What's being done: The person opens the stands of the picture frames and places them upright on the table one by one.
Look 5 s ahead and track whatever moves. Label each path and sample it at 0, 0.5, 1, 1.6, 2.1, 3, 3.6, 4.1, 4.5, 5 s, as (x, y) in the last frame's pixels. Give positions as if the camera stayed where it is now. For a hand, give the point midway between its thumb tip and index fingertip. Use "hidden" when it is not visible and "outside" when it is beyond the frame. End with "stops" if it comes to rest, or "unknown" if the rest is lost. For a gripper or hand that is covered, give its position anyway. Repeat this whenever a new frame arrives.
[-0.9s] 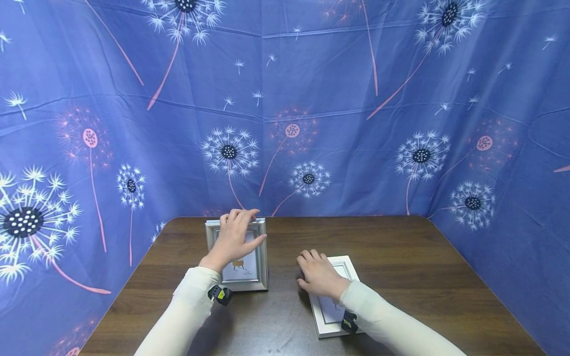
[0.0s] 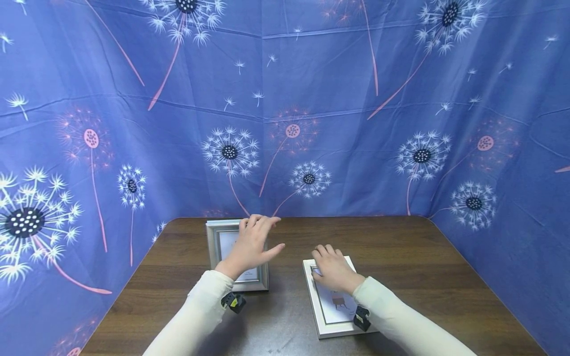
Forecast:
left hand: (287, 234) (298, 243) (306, 251) (316, 261) (323, 268) (323, 267) stops
right hand: (319, 268) (326, 265) (331, 263) (337, 262) (342, 260) (349, 258) (351, 255) (356, 253) (362, 252) (367, 254)

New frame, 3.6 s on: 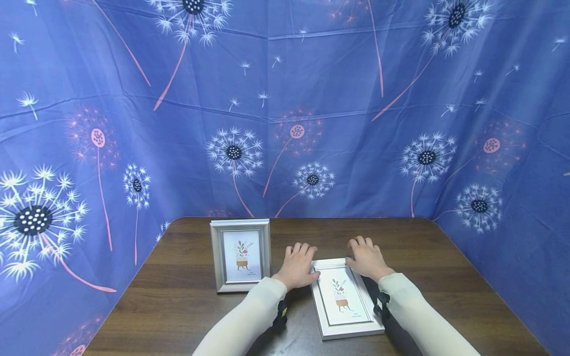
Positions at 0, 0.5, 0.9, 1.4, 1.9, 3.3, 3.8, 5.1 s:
right hand: (355, 257) (360, 254) (366, 254) (371, 255) (375, 256) (377, 261) stops

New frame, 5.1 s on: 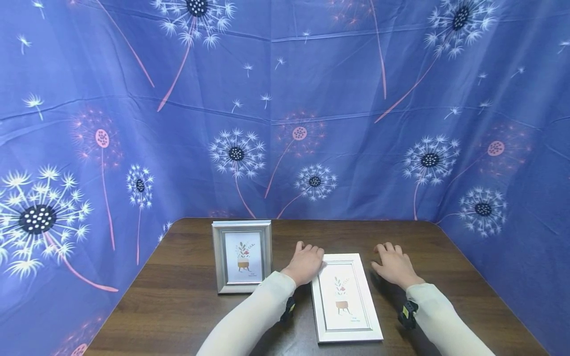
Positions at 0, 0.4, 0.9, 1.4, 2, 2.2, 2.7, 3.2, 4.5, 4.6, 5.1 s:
white picture frame: (341, 296) (342, 294) (344, 295) (346, 295) (346, 297) (346, 298) (347, 299) (347, 300) (341, 292) (339, 289) (330, 278)
left hand: (329, 263) (331, 261) (334, 260) (338, 259) (339, 261) (340, 262) (340, 265) (343, 267) (345, 262) (344, 261) (342, 256)
right hand: (381, 260) (384, 260) (387, 259) (389, 259) (391, 258) (392, 257) (393, 257) (393, 258) stops

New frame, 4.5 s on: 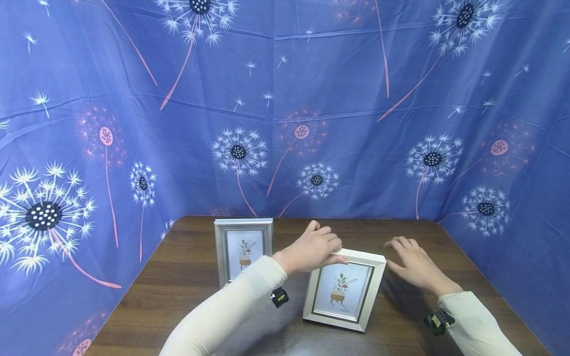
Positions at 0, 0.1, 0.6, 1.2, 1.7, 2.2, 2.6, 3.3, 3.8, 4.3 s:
white picture frame: (342, 290) (340, 288) (331, 277) (335, 271) (337, 272) (336, 272) (335, 273) (341, 275) stops
left hand: (346, 261) (345, 260) (344, 255) (335, 257) (331, 258) (327, 260) (327, 259) (326, 258) stops
right hand: (393, 257) (393, 258) (391, 258) (390, 259) (389, 260) (386, 259) (385, 259) (381, 260) (377, 262) (371, 264)

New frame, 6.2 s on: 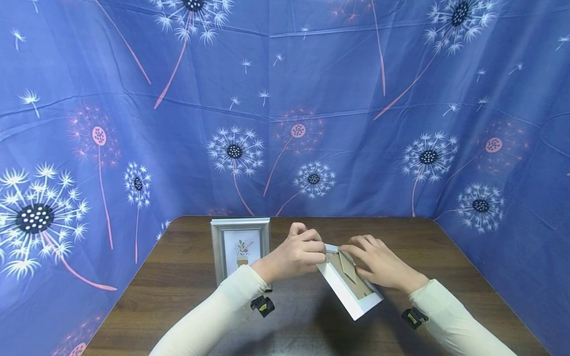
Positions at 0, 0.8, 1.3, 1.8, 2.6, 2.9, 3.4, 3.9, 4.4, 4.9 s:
right hand: (354, 260) (354, 260) (354, 260) (357, 259) (358, 256) (359, 256) (361, 256) stops

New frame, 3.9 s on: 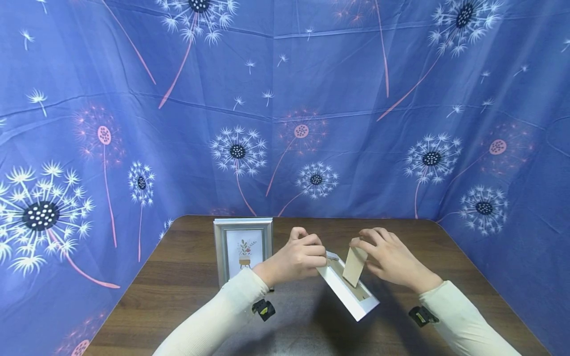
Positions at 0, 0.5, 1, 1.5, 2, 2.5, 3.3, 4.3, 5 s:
white picture frame: (347, 284) (347, 284) (346, 285) (346, 285) (345, 284) (344, 284) (343, 283) (340, 280) (337, 277)
right hand: (366, 255) (367, 254) (366, 254) (368, 252) (372, 251) (376, 252) (384, 255) (388, 256) (388, 258)

